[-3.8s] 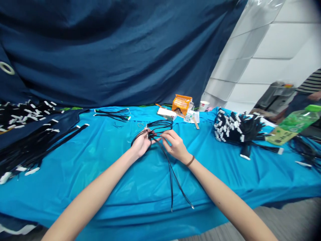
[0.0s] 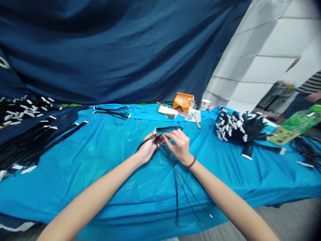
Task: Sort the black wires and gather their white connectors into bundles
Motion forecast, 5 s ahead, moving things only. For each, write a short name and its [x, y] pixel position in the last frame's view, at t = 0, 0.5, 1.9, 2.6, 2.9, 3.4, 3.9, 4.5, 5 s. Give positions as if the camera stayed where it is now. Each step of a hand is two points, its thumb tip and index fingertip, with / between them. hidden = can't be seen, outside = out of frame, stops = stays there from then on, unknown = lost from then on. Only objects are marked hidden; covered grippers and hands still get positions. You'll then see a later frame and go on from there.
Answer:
black wire harness with white connector: [160, 137] [159, 136] [161, 137] [161, 136] [161, 136] [161, 137] [161, 137] [161, 135] [156, 130]
left hand: [157, 131]/[159, 134] [156, 131]/[158, 135] [160, 133]/[161, 137] [159, 134]/[160, 137] [159, 133]/[160, 137] [159, 133]/[160, 138] [158, 134]/[159, 141] [159, 132]/[160, 138] [150, 128]/[152, 130]
right hand: [165, 137]/[164, 137] [164, 137]/[162, 136] [163, 138]/[166, 144] [163, 139]/[166, 145] [163, 139]/[166, 145] [163, 139]/[165, 144] [163, 139]/[163, 142] [162, 138]/[162, 138] [178, 130]/[169, 124]

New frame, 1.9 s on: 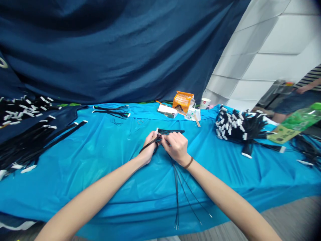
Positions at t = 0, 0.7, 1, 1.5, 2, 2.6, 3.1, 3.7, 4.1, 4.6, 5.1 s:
black wire harness with white connector: [160, 136] [160, 136] [160, 135] [160, 136] [160, 137] [160, 135] [156, 129] [157, 134] stops
left hand: [159, 132]/[160, 136] [158, 133]/[159, 136] [159, 133]/[159, 136] [158, 132]/[159, 137] [157, 133]/[159, 140] [159, 131]/[160, 138] [149, 128]/[151, 129] [153, 131]/[154, 132] [154, 132]/[155, 132] [152, 129]/[153, 132] [154, 129]/[156, 133]
right hand: [162, 137]/[166, 143] [162, 138]/[165, 144] [162, 138]/[165, 144] [162, 138]/[165, 144] [162, 138]/[162, 141] [161, 137]/[161, 137] [177, 129]/[168, 123] [161, 144]/[154, 142] [161, 142]/[156, 140] [179, 122]/[177, 119] [165, 135]/[164, 139]

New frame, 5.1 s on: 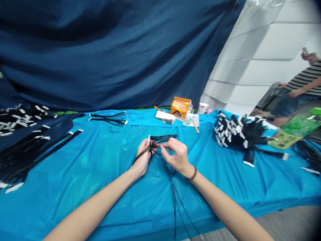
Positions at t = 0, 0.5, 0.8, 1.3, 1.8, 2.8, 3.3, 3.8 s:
black wire harness with white connector: [155, 143] [154, 143] [154, 143] [154, 143] [154, 143] [152, 138] [151, 136] [151, 135]
left hand: [151, 139]/[154, 143] [151, 138]/[154, 142] [150, 138]/[154, 143] [149, 139]/[154, 143] [149, 139]/[155, 143] [145, 135]/[146, 138] stops
right hand: [162, 145]/[162, 150] [162, 146]/[162, 150] [162, 146]/[162, 150] [163, 145]/[164, 152] [162, 146]/[163, 152] [164, 144]/[161, 133] [168, 147]/[165, 136] [167, 143]/[166, 134]

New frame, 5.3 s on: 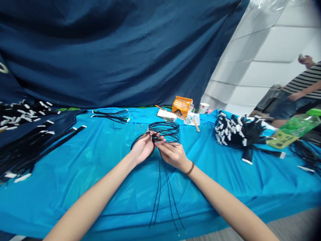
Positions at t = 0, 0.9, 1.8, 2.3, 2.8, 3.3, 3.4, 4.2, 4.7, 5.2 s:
black wire harness with white connector: [157, 135] [158, 135] [157, 140] [158, 140] [158, 140] [158, 140] [158, 140] [160, 140] [153, 139] [153, 140]
left hand: [151, 133]/[154, 132] [152, 133]/[154, 134] [153, 135]/[155, 138] [156, 137]/[157, 140] [155, 136]/[157, 140] [155, 135]/[157, 140] [155, 135]/[158, 140] [158, 136]/[160, 141] [148, 135]/[149, 138] [149, 137]/[149, 138]
right hand: [161, 149]/[154, 145] [162, 147]/[157, 143] [161, 144]/[158, 145] [163, 143]/[161, 144] [162, 143]/[161, 144] [162, 142]/[161, 144] [163, 142]/[161, 144] [163, 141]/[161, 142] [157, 151]/[152, 150] [156, 152]/[152, 151]

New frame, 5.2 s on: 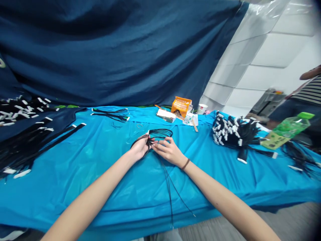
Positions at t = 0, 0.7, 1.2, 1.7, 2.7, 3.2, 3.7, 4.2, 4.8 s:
left hand: [149, 136]/[150, 137] [150, 136]/[150, 137] [150, 137]/[151, 137] [153, 138]/[154, 137] [153, 134]/[153, 137] [154, 132]/[154, 136] [153, 132]/[154, 137] [153, 132]/[155, 136] [156, 133]/[157, 137]
right hand: [156, 150]/[152, 149] [158, 147]/[155, 146] [156, 149]/[153, 147] [157, 149]/[153, 147] [168, 136]/[166, 136] [163, 140]/[163, 142] stops

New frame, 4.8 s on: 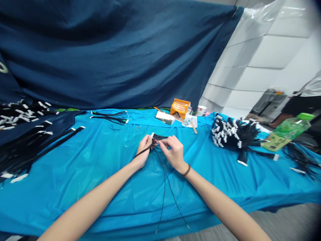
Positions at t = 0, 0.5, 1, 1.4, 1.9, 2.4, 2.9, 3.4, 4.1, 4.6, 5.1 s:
black wire harness with white connector: [156, 141] [156, 141] [158, 143] [154, 140] [152, 135] [155, 134] [155, 134] [155, 134] [154, 134] [156, 140] [156, 140]
left hand: [154, 136]/[155, 140] [153, 136]/[156, 140] [156, 139]/[158, 144] [150, 134]/[152, 137] [145, 134]/[146, 134] [147, 132]/[151, 134] [148, 132]/[150, 134] [149, 134]/[150, 134] [148, 133]/[150, 133] [149, 137]/[150, 138] [153, 136]/[155, 137]
right hand: [160, 142]/[160, 145] [160, 142]/[160, 146] [160, 144]/[159, 146] [165, 141]/[159, 137] [157, 149]/[154, 147] [156, 148]/[157, 146] [158, 147]/[156, 144] [159, 145]/[157, 144] [166, 137]/[164, 137] [177, 131]/[176, 127] [161, 142]/[160, 142]

